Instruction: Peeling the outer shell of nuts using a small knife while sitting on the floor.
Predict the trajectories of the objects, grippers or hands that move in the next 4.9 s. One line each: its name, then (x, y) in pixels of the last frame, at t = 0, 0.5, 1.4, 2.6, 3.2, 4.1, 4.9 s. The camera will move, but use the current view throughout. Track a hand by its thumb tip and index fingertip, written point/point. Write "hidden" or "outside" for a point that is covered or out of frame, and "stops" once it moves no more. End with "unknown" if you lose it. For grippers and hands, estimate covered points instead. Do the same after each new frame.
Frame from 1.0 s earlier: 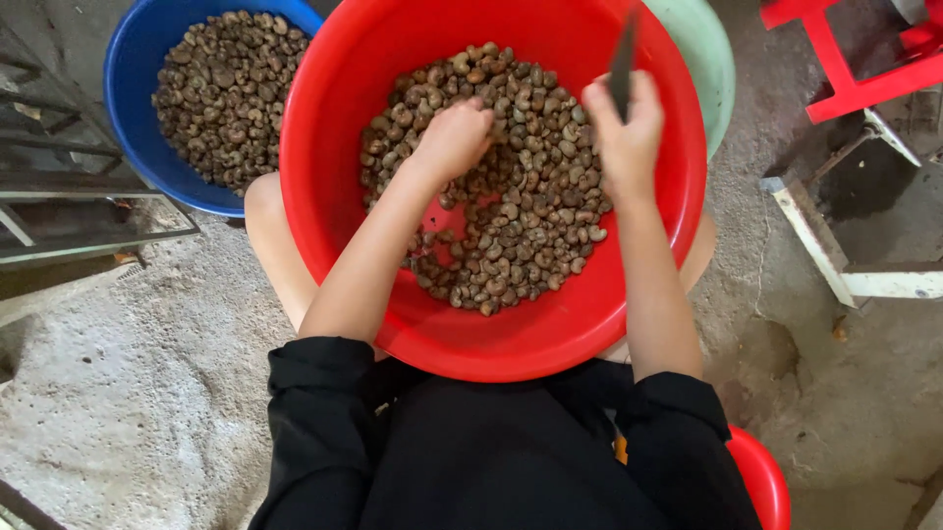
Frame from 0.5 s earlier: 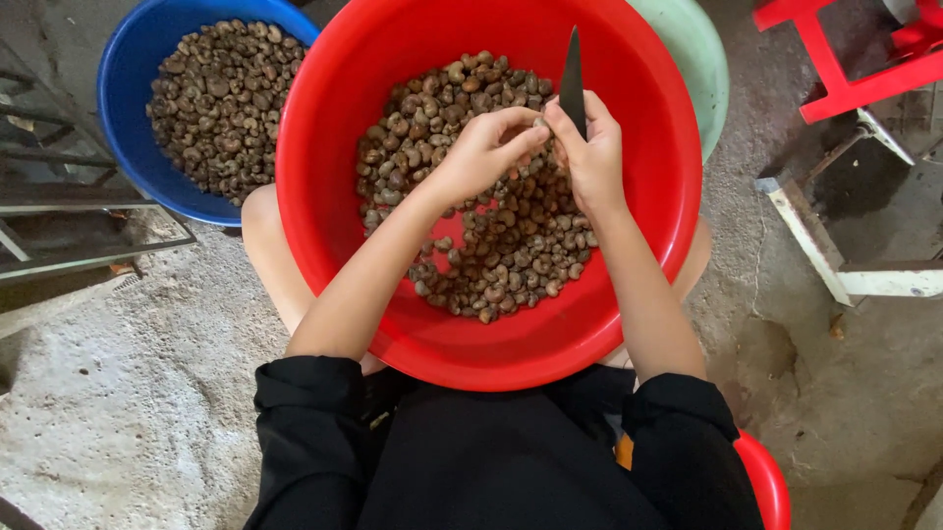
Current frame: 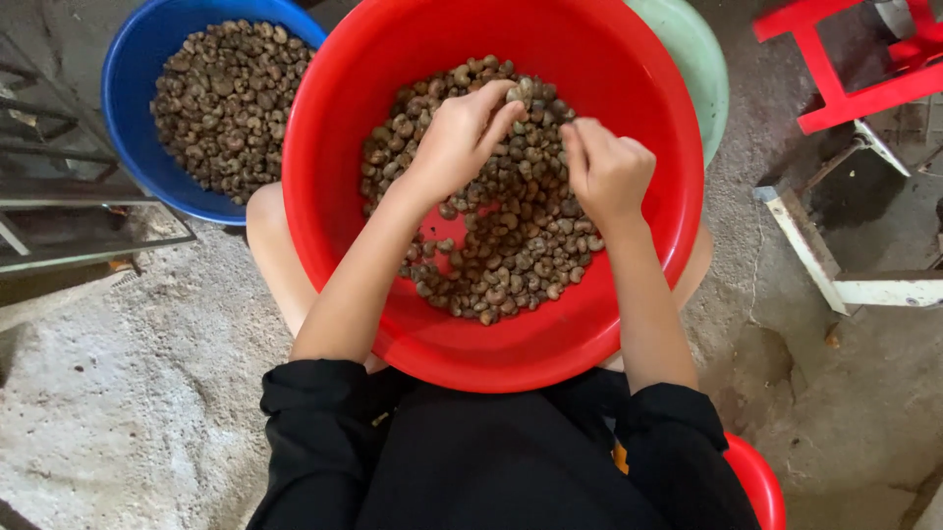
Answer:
small dark-bladed knife: (560, 127) (554, 123) (581, 114) (576, 120) (580, 116) (622, 99) (627, 95)
brown unshelled nut: (516, 94) (521, 104) (555, 121) (546, 135) (548, 116) hidden hidden
left hand: (519, 107)/(518, 88) (519, 112)/(513, 90) (537, 127)/(549, 133) (527, 147)/(531, 114) (549, 133)/(561, 114) (545, 160)/(526, 123) (481, 147)/(475, 137)
right hand: (572, 124)/(575, 126) (565, 127)/(574, 139) (568, 128)/(558, 114) (566, 141)/(550, 123) (563, 130)/(554, 118) (587, 119)/(596, 100) (612, 90)/(624, 83)

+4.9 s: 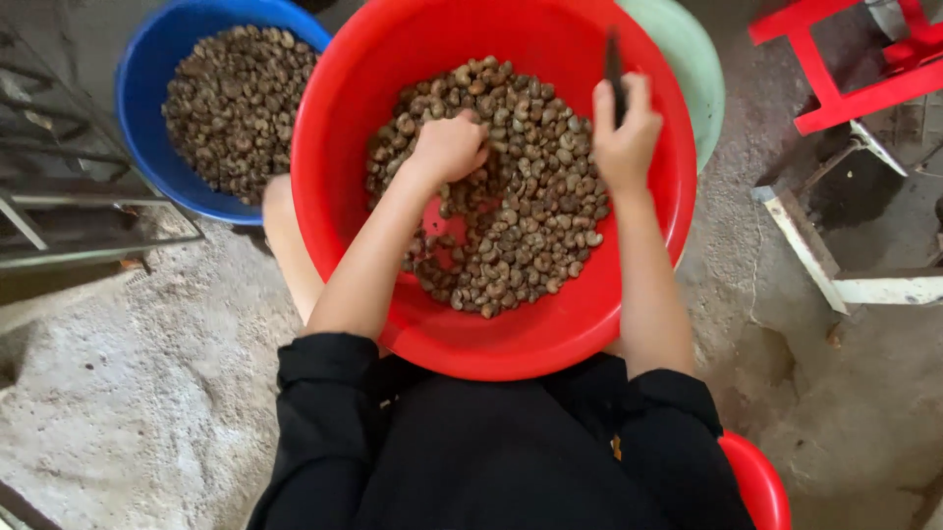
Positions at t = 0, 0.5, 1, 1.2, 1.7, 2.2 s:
small dark-bladed knife: (616, 94) (557, 117) (547, 126) (557, 112) (565, 109) (539, 115)
brown unshelled nut: hidden (517, 94) (519, 102) (523, 107) (531, 126) (500, 93)
left hand: (478, 148)/(473, 140) (509, 103)/(519, 98) (509, 112)/(516, 108) (507, 115)/(521, 114) (520, 132)/(526, 110) (499, 103)/(493, 82)
right hand: (602, 89)/(613, 83) (552, 122)/(566, 120) (545, 128)/(558, 128) (556, 118)/(568, 131) (539, 122)/(536, 119) (548, 128)/(552, 125)

